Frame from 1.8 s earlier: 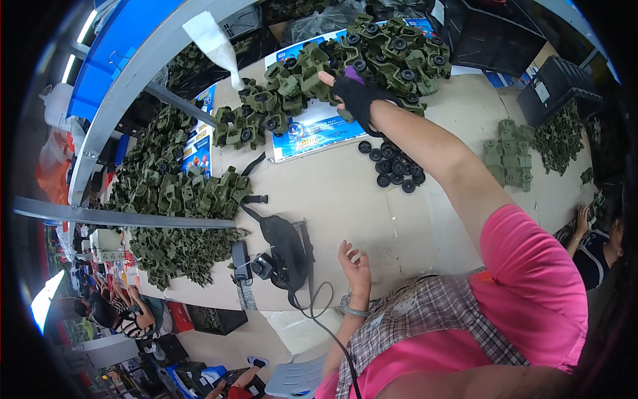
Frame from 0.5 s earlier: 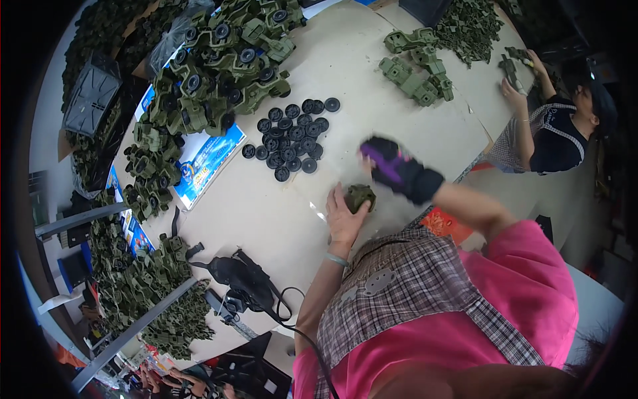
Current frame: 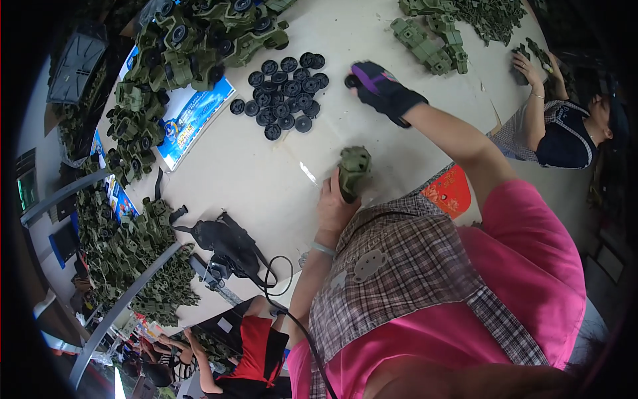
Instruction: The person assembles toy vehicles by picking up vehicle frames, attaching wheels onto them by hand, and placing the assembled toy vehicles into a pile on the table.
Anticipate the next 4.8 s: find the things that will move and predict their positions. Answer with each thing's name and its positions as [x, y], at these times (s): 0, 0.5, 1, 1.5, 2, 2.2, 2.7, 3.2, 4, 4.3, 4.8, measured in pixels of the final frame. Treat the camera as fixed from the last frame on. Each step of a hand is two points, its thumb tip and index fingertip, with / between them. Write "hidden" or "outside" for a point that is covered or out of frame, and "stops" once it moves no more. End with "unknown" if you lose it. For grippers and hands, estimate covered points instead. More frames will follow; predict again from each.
green toy vehicle frame: [353, 172] [358, 176] [353, 182] [356, 184] [350, 184] [352, 182] [342, 188] [340, 178] [341, 176] [342, 177] [343, 181]
black toy wheel: [352, 81] [381, 146] [373, 177] hidden hidden hidden [357, 210] [361, 209] [364, 204] stops
black toy wheel: [303, 124] [303, 124] [303, 124] [303, 124] [303, 124] [303, 124] [303, 124] [346, 143] [338, 167] [338, 165] [337, 161]
left hand: [359, 199]/[338, 166] [349, 194]/[346, 165] [344, 194]/[341, 172] [345, 190]/[343, 173] [347, 186]/[345, 175] [348, 183]/[347, 173] [324, 188]/[328, 160] [359, 188]/[320, 168] [361, 186]/[322, 168] [369, 189]/[341, 175] [364, 189]/[333, 175]
right hand: [357, 92]/[354, 79] [385, 157]/[380, 138] [383, 183]/[369, 168] [371, 177]/[358, 155] [354, 173]/[349, 161] [359, 180]/[352, 167] [336, 143]/[326, 124] [353, 151]/[347, 141] [332, 166]/[320, 149] [322, 186]/[316, 180] [307, 171]/[307, 158]

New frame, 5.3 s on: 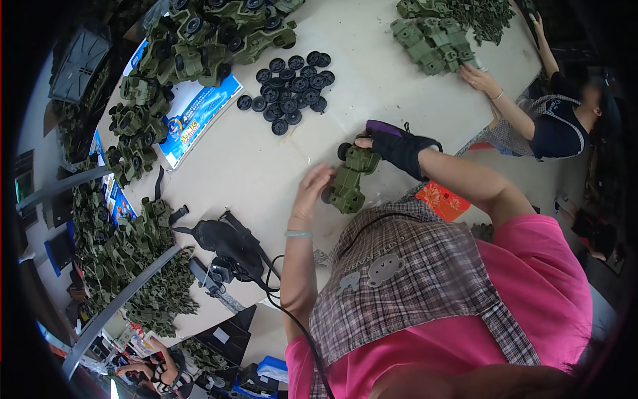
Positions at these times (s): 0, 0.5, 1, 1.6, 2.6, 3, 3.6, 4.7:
green toy vehicle frame: [352, 178] [351, 158] [359, 169] [355, 172] [351, 174] [344, 175] [351, 171] [359, 189]
black toy wheel: hidden hidden [374, 149] [364, 158] [371, 181] [365, 185] [375, 192] [378, 197]
left hand: [329, 175]/[330, 165] [350, 184]/[334, 157] [352, 188]/[342, 167] [353, 186]/[342, 166] [340, 187]/[335, 159] [340, 182]/[300, 178] [368, 179]/[326, 165] [370, 187]/[335, 169]
right hand: [357, 144]/[358, 146] [333, 90]/[320, 78] [371, 143]/[368, 142] [364, 155]/[360, 144] [360, 151]/[359, 145] [314, 107]/[311, 90] [353, 148]/[351, 146] [314, 152]/[317, 143]

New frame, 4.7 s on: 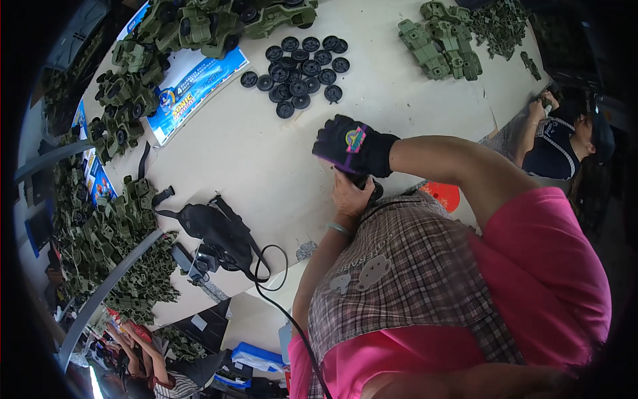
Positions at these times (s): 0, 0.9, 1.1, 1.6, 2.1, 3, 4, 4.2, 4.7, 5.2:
green toy vehicle frame: [357, 181] [312, 164] [287, 110] outside outside outside hidden hidden hidden hidden
green toy vehicle frame: [421, 48] [421, 48] [421, 48] [422, 47] [422, 46] [345, 145] [355, 151] [361, 164] [360, 166] [357, 174]
black toy wheel: hidden hidden hidden hidden hidden hidden [394, 122] [385, 137] [374, 156] hidden
left hand: [368, 180]/[334, 158] [317, 165]/[275, 163] [305, 175]/[256, 170] [310, 206]/[293, 196] [327, 181]/[318, 168] [361, 166]/[332, 140] [353, 170]/[347, 146] [351, 176]/[353, 157] [353, 173]/[353, 158] [352, 186]/[346, 165]
right hand: [320, 139]/[323, 130] [334, 172]/[321, 152] [315, 101]/[298, 94] outside [441, 50]/[448, 32] [352, 97]/[346, 77] [396, 120]/[391, 115] [387, 132]/[383, 129] [375, 155]/[371, 150] [362, 156]/[358, 149]

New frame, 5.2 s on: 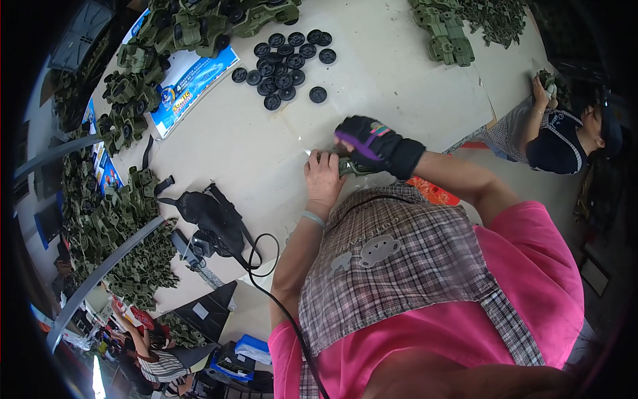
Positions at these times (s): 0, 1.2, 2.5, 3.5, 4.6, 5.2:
green toy vehicle frame: [348, 166] [333, 154] [335, 161] [334, 167] [341, 159] [342, 158]
black toy wheel: hidden [346, 184] [352, 184] [324, 192] hidden hidden
black toy wheel: [318, 95] [316, 95] hidden [318, 140] [348, 141] hidden
black toy wheel: [327, 56] [327, 56] [327, 56] [327, 56] [343, 85] [355, 146]
left hand: [342, 177]/[335, 157] [339, 165]/[304, 143] [348, 170]/[317, 147] [320, 165]/[327, 152] [337, 178]/[325, 152] [334, 174]/[323, 157]
right hand: [347, 147]/[343, 140] [321, 105]/[316, 93] [324, 137]/[311, 127] [321, 117]/[316, 115] [350, 88]/[350, 76] [360, 142]/[358, 134]

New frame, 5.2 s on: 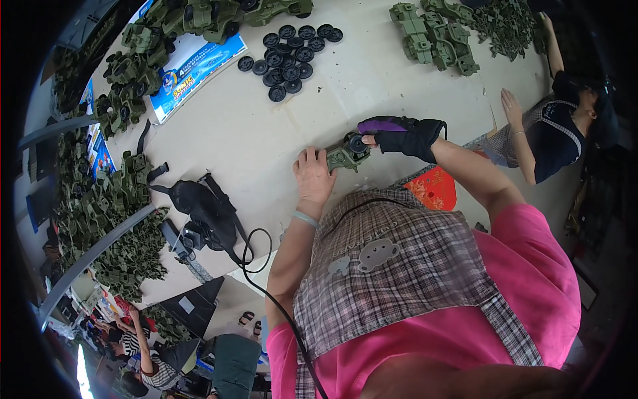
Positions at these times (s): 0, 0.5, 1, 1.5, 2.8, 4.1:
black toy wheel: [358, 144] [357, 143] hidden hidden [361, 182] [364, 185]
left hand: [333, 171]/[324, 153] [335, 170]/[326, 153] [337, 170]/[329, 154] [333, 169]/[327, 152] [358, 166]/[322, 139] [364, 172]/[331, 143]
right hand: [363, 139]/[361, 132] [362, 134]/[364, 126] [342, 151]/[332, 137] [346, 140]/[342, 122] [351, 128]/[350, 125] [315, 116]/[320, 107]

